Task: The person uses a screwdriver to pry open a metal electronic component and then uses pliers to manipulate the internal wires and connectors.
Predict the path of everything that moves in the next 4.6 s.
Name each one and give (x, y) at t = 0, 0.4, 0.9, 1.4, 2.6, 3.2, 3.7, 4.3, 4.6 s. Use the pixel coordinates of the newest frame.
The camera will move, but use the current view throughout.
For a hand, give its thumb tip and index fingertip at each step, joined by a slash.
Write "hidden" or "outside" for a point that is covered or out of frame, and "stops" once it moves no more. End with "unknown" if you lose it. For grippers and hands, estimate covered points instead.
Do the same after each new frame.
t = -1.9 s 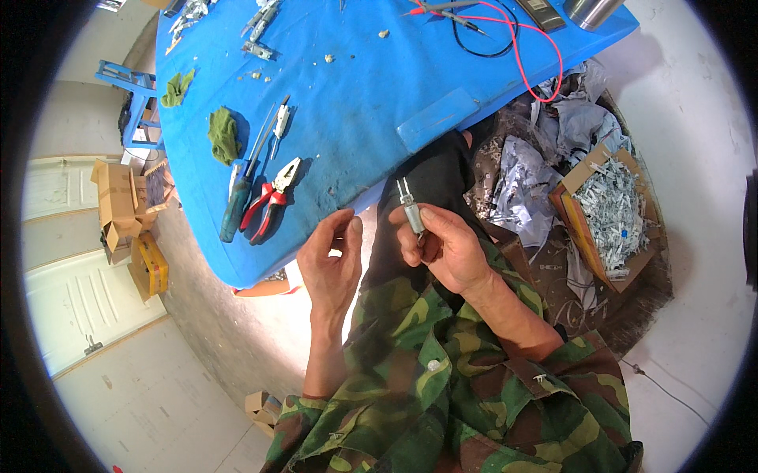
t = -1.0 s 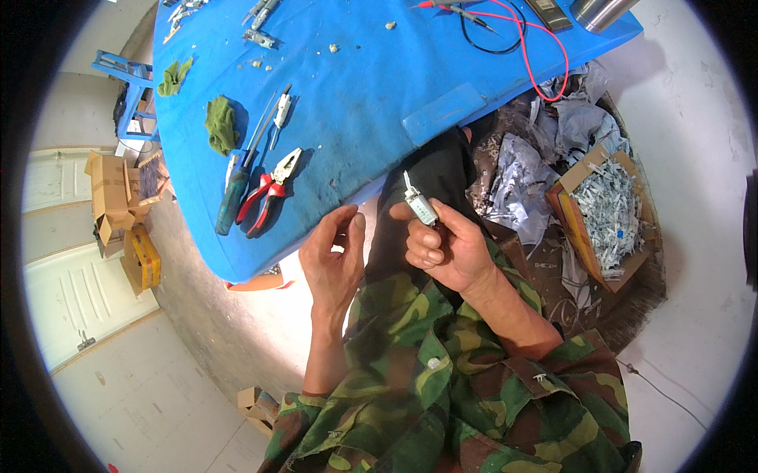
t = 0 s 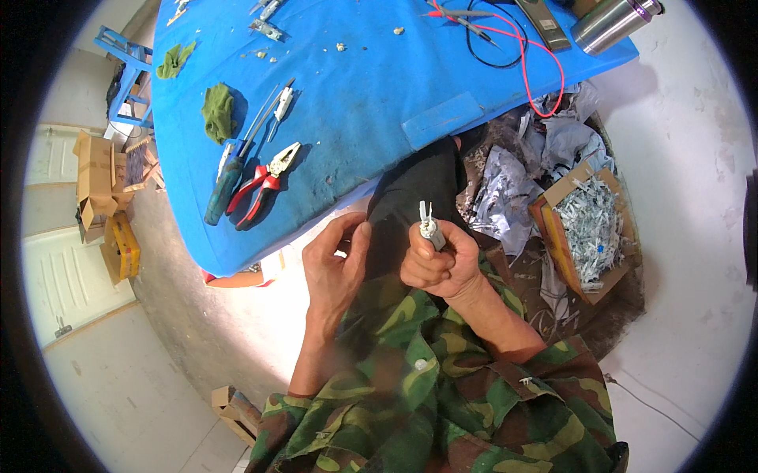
small metal two-pronged electronic component: (431, 231) (430, 234) (420, 230) (394, 207) (391, 183) (395, 181) (392, 175) stops
thin blue-handled screwdriver: (252, 129) (252, 129) (252, 129) (252, 129) hidden (347, 198) (355, 216) stops
left hand: (366, 226)/(362, 219) (366, 229)/(362, 221) (365, 230)/(360, 220) (285, 206)/(276, 194) (242, 132)/(239, 130) (337, 218)/(346, 216) (347, 232)/(352, 216) (353, 229)/(358, 217) (354, 230)/(358, 219)
right hand: (431, 220)/(430, 248) (430, 220)/(433, 253) (428, 215)/(411, 251) (413, 202)/(382, 217) (404, 181)/(382, 186) (407, 178)/(384, 183) (402, 176)/(381, 184) stops

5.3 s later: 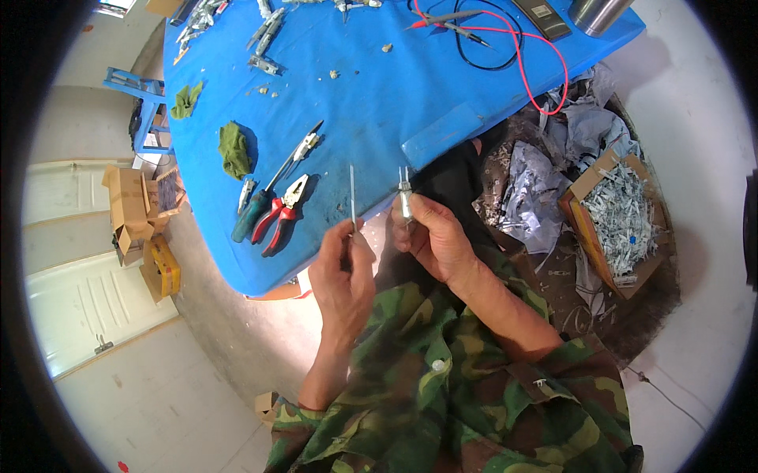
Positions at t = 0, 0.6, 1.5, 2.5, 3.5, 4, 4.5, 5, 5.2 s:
small metal two-pronged electronic component: (405, 199) (398, 201) (392, 206) (394, 204) (393, 208) (393, 206) (392, 208) (389, 219) (389, 220)
thin blue-handled screwdriver: (354, 222) (376, 247) (361, 252) (358, 262) (357, 269) (357, 268) (357, 268) (349, 279) (352, 277)
left hand: (351, 236)/(355, 223) (370, 264)/(371, 252) (356, 259)/(367, 257) (375, 277)/(375, 253) (353, 294)/(350, 272) (353, 292)/(352, 270) (353, 294)/(355, 274) (336, 298)/(345, 283) (343, 298)/(345, 279)
right hand: (413, 199)/(394, 211) (407, 201)/(393, 208) (393, 215)/(385, 221) (401, 206)/(388, 214) (400, 212)/(384, 222) (396, 212)/(387, 223) (391, 218)/(385, 223) (387, 233)/(387, 219) (386, 234)/(387, 220)

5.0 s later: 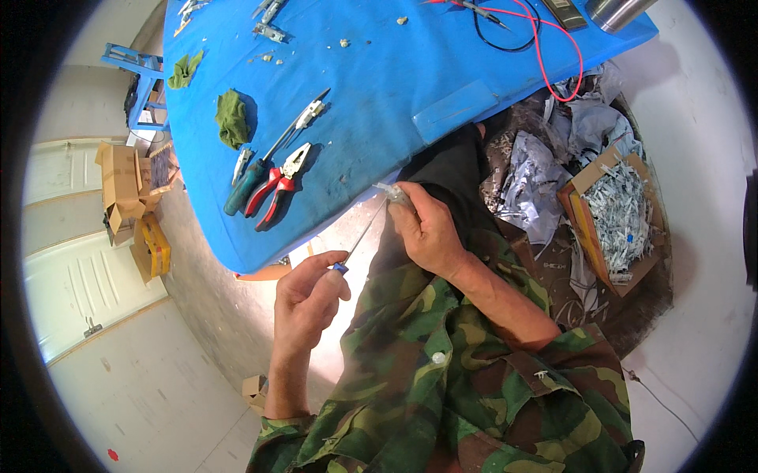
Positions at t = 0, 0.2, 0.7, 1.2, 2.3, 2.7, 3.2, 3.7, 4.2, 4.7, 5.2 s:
small metal two-pronged electronic component: (394, 195) (394, 195) (395, 188) (396, 189) (408, 173) (413, 170) (415, 170) (419, 175) (419, 173) stops
thin blue-handled screwdriver: (349, 255) (353, 254) (357, 252) (358, 247) (385, 232) (396, 230) (400, 227) (395, 231) (390, 231) (395, 228) (402, 222)
left hand: (335, 275)/(344, 260) (342, 276)/(345, 255) (348, 268)/(354, 252) (351, 277)/(353, 256) (383, 260)/(380, 241) (398, 255)/(390, 238) (400, 256)/(393, 237) (398, 258)/(388, 239) (388, 261)/(383, 239) (394, 253)/(389, 235) (403, 247)/(397, 229)
right hand: (392, 209)/(392, 194) (390, 210)/(392, 196) (392, 203)/(391, 206) (397, 198)/(391, 207) (414, 180)/(396, 191) (420, 177)/(399, 190) (422, 178)/(402, 192) (428, 174)/(405, 185) stops

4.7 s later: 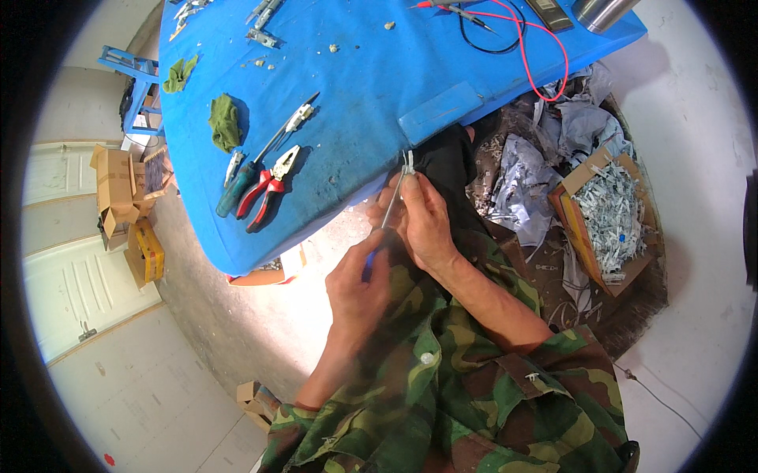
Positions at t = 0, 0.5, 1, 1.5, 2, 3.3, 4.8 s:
small metal two-pronged electronic component: (409, 170) (409, 170) (407, 172) (412, 184) (412, 183) (457, 191) (454, 200)
thin blue-handled screwdriver: (383, 228) (389, 223) (391, 220) (376, 236) (373, 241) (390, 266) (391, 270)
left hand: (381, 253)/(377, 235) (391, 247)/(385, 229) (390, 238)/(383, 220) (377, 259)/(366, 239) (376, 266)/(363, 246) (381, 277)/(389, 260) (376, 279)/(391, 272)
right hand: (411, 178)/(393, 188) (414, 175)/(392, 189) (411, 177)/(389, 185) (421, 177)/(397, 184) (403, 191)/(393, 191) (440, 197)/(437, 201) (433, 204)/(436, 200)

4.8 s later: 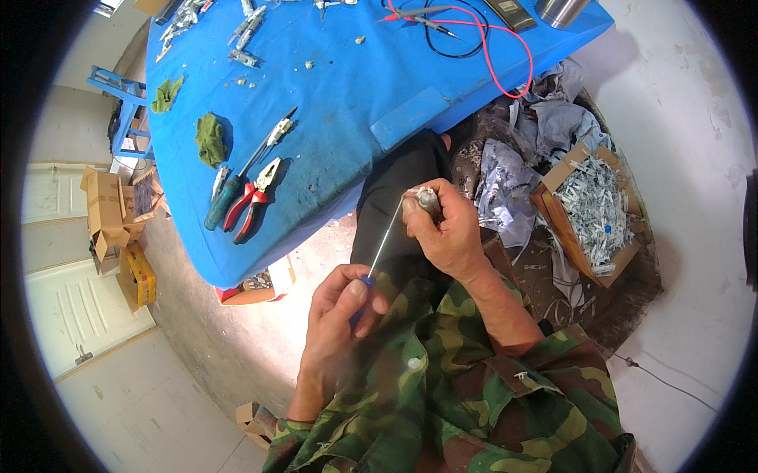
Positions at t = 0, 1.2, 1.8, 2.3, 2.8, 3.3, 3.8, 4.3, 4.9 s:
small metal two-pronged electronic component: (426, 199) (457, 211) (459, 211) (465, 212) (550, 169) (563, 197) (488, 187) (447, 197) (417, 206)
thin blue-handled screwdriver: (371, 271) (387, 268) (388, 271) (389, 276) (355, 268) (341, 242) (208, 222) (191, 220) (199, 202)
left hand: (356, 279)/(371, 273) (374, 293)/(373, 276) (375, 298)/(371, 280) (377, 300)/(376, 284) (348, 294)/(340, 280) (326, 265)/(318, 253) (213, 245)/(202, 234) (195, 231)/(185, 221) (192, 230)/(183, 223)
right hand: (406, 204)/(409, 200) (443, 214)/(447, 207) (450, 214)/(454, 202) (456, 214)/(459, 202) (537, 165)/(534, 173) (573, 190)/(568, 196) (496, 185)/(465, 174) (454, 202)/(422, 201) (422, 210)/(396, 212)

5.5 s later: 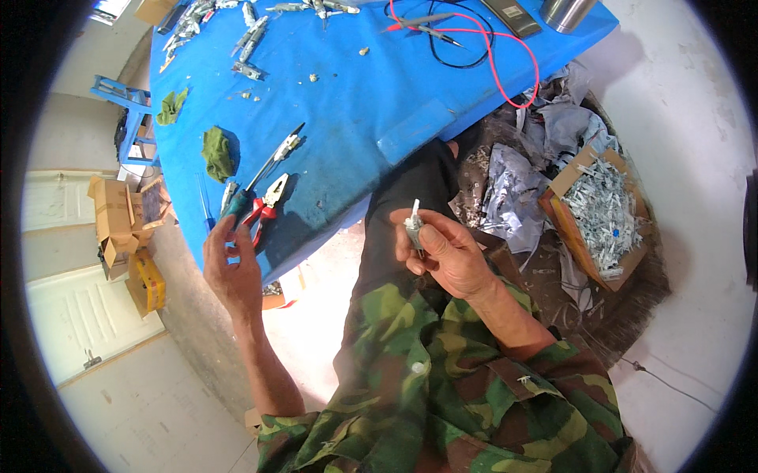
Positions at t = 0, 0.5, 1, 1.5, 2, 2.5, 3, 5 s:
small metal two-pronged electronic component: (413, 227) (396, 230) (395, 227) (390, 226) (385, 227) (387, 231) (396, 231) (396, 241)
red-and-black-handled pliers: (264, 209) (264, 209) (264, 209) (266, 211) (269, 218) (312, 259) (345, 278) (364, 281)
left hand: (241, 230)/(230, 218) (256, 212)/(247, 203) (238, 185)/(230, 177) (264, 237)/(256, 229) (269, 240)/(260, 236) (308, 283)/(326, 256) (355, 297)/(364, 276) (376, 295)/(373, 290)
right hand: (423, 228)/(395, 219) (403, 231)/(384, 221) (399, 227)/(382, 219) (391, 235)/(381, 221) (383, 242)/(379, 225) (386, 244)/(381, 226) (395, 245)/(389, 225) (407, 234)/(385, 237)

